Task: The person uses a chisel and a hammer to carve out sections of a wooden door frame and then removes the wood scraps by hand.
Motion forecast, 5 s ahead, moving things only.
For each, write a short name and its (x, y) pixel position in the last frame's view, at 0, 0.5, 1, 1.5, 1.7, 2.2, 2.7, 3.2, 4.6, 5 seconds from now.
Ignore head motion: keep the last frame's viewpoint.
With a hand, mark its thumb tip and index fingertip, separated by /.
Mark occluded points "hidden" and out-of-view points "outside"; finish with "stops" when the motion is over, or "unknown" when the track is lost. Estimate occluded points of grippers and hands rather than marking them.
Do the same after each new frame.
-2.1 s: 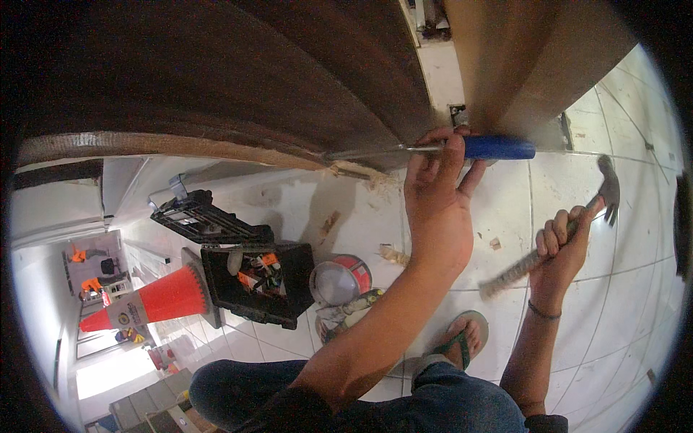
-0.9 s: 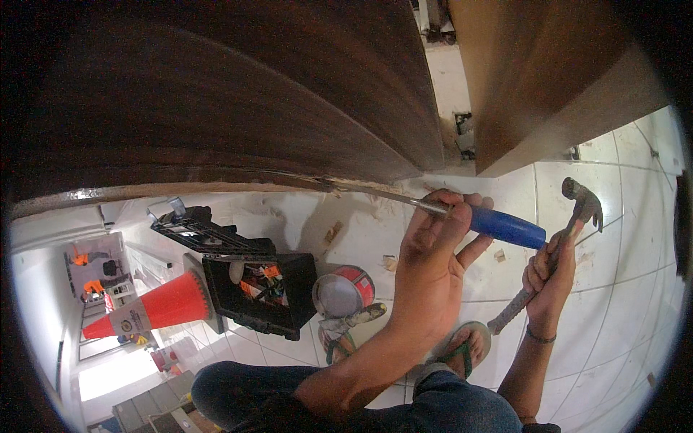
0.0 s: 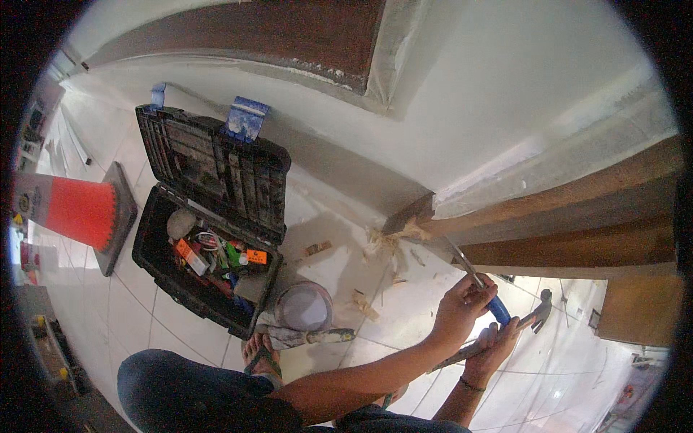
blue-handled chisel: (480, 285) (469, 289) (512, 295) (547, 308) (554, 310) (565, 318) (579, 301) (556, 293) (576, 281) (576, 281)
claw hammer: (498, 336) (484, 348) (525, 342) (551, 349) (558, 346) (567, 347) (584, 326) (556, 322) (566, 316) (565, 318)
left hand: (496, 290)/(491, 289) (483, 295)/(480, 296) (529, 301)/(523, 297) (558, 312)/(553, 308) (563, 313)/(559, 310) (567, 319)/(564, 315) (582, 303)/(578, 299) (567, 295)/(558, 293) (578, 282)/(570, 276) (578, 281)/(571, 275)
right hand: (519, 319)/(517, 315) (500, 330)/(501, 321) (541, 323)/(536, 324) (564, 333)/(558, 334) (568, 333)/(562, 334) (573, 342)/(563, 340) (590, 315)/(584, 316) (564, 310)/(558, 310) (575, 311)/(566, 312) (574, 311)/(566, 315)

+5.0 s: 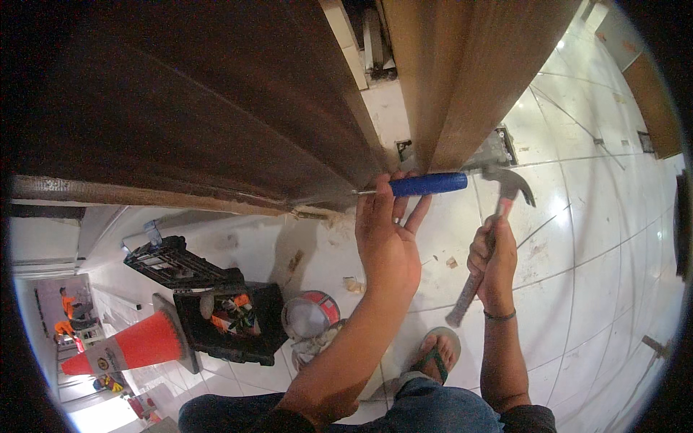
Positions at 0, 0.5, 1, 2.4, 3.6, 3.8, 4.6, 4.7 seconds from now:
blue-handled chisel: (381, 191) (354, 201) (301, 223) (188, 312) (233, 296) (221, 306) stops
claw hammer: (489, 240) (464, 258) (451, 274) (309, 356) (393, 337) (404, 347) (379, 341) (389, 337)
left hand: (384, 188)/(388, 179) (355, 197)/(361, 190) (308, 217)/(318, 207) (187, 314)/(195, 305) (234, 286)/(246, 278) (224, 295)/(235, 291) stops
right hand: (506, 216)/(489, 233) (472, 235)/(457, 251) (448, 254)/(434, 266) (271, 344)/(267, 351) (365, 332)/(357, 344) (381, 349)/(367, 355) (346, 337)/(340, 350) (365, 332)/(355, 345)

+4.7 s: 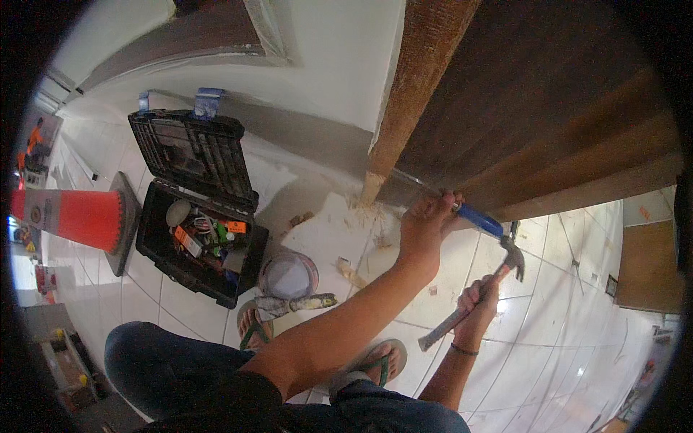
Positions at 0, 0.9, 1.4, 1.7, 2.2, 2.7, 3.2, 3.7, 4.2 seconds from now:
blue-handled chisel: (448, 202) (467, 211) (452, 208) (360, 194) (285, 185) (287, 193) (293, 193) (325, 213) (495, 234)
claw hammer: (479, 297) (475, 301) (459, 297) (375, 292) (410, 310) stops
left hand: (446, 196)/(450, 198) (460, 193)/(466, 199) (442, 188)/(445, 205) (361, 178)/(382, 194) (289, 174)/(310, 186) (279, 179)/(303, 197) (279, 180)/(302, 190) (269, 159)/(282, 161) (447, 160)/(438, 160)
right hand: (503, 276)/(489, 286) (504, 274)/(489, 283) (477, 274)/(462, 284) (379, 285)/(375, 290) (363, 259)/(374, 250) (307, 221)/(325, 234) (322, 222)/(330, 235) (336, 244)/(345, 255) (496, 271)/(503, 273)

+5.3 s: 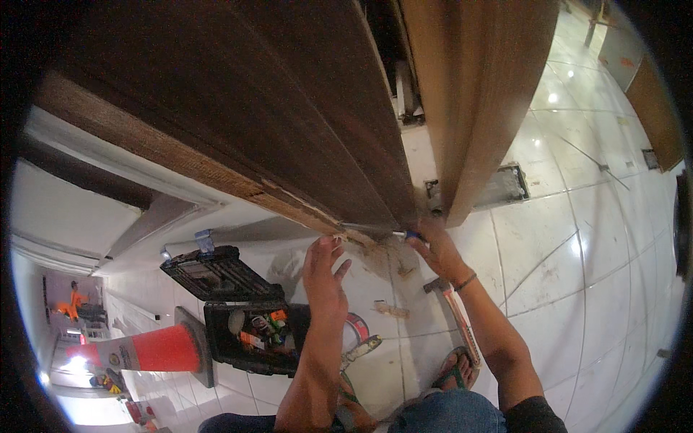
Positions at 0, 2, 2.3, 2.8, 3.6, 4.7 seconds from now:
blue-handled chisel: (401, 234) (382, 267) (394, 261) (393, 261) (384, 250) (399, 288)
long wood scrap strip: (314, 220) (294, 206) (297, 218) (294, 221) (287, 215) (362, 332)
left hand: (321, 242)/(330, 240) (292, 188)/(248, 181) (302, 189)/(274, 186) (285, 209)/(276, 199) (275, 198)/(273, 195) (355, 309)/(351, 302)
right hand: (410, 243)/(412, 227) (390, 286)/(393, 272) (402, 278)/(403, 266) (402, 278)/(403, 266) (391, 264)/(393, 253) (403, 302)/(408, 293)

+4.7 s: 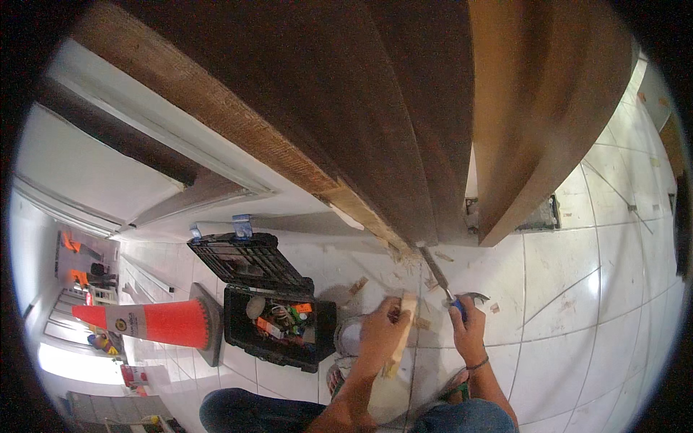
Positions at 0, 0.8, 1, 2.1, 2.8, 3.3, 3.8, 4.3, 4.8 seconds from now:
blue-handled chisel: (448, 294) (454, 294) (448, 299) (450, 306) (476, 298) (482, 297) (475, 291) (473, 287) (471, 283)
long wood scrap strip: (400, 333) (387, 323) (395, 320) (407, 331) (456, 315) stops
left hand: (405, 311)/(400, 303) (363, 286)/(393, 276) (364, 290)/(381, 277) (386, 300)/(399, 295) (405, 248)/(411, 244) (384, 250)/(386, 258) (430, 294)/(421, 287) (409, 241)/(404, 238) (457, 278)/(455, 272)
right hand: (451, 309)/(455, 300) (456, 307)/(457, 304) (447, 313)/(448, 307) (450, 321)/(451, 316) (477, 312)/(478, 305) (483, 309)/(483, 305) (479, 302)/(477, 299) (477, 297)/(475, 297) (478, 292)/(479, 285)

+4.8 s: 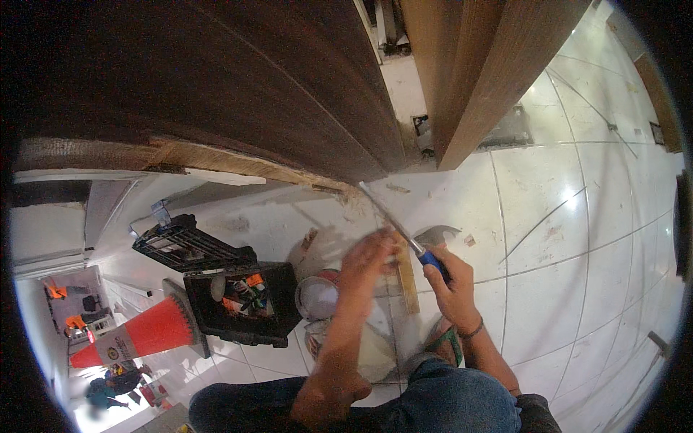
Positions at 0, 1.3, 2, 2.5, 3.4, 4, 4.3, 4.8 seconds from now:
blue-handled chisel: (416, 247) (431, 200) (422, 196) (426, 192) (434, 192) (445, 175) (422, 169) (434, 178)
claw hammer: (439, 238) (466, 262) (471, 261) (491, 241) (489, 243) (522, 232) (524, 226) (509, 232)
left hand: (388, 244)/(388, 231) (440, 200)/(437, 196) (432, 195)/(430, 191) (436, 191)/(434, 189) (442, 191)/(440, 188) (457, 172)/(450, 168) (430, 168)/(423, 163) (446, 176)/(440, 171)
right hand: (429, 263)/(431, 249) (462, 260)/(470, 251) (467, 249)/(465, 246) (492, 237)/(489, 231) (491, 237)/(488, 234) (525, 226)/(521, 220) (530, 218)/(525, 210) (517, 222)/(510, 215)

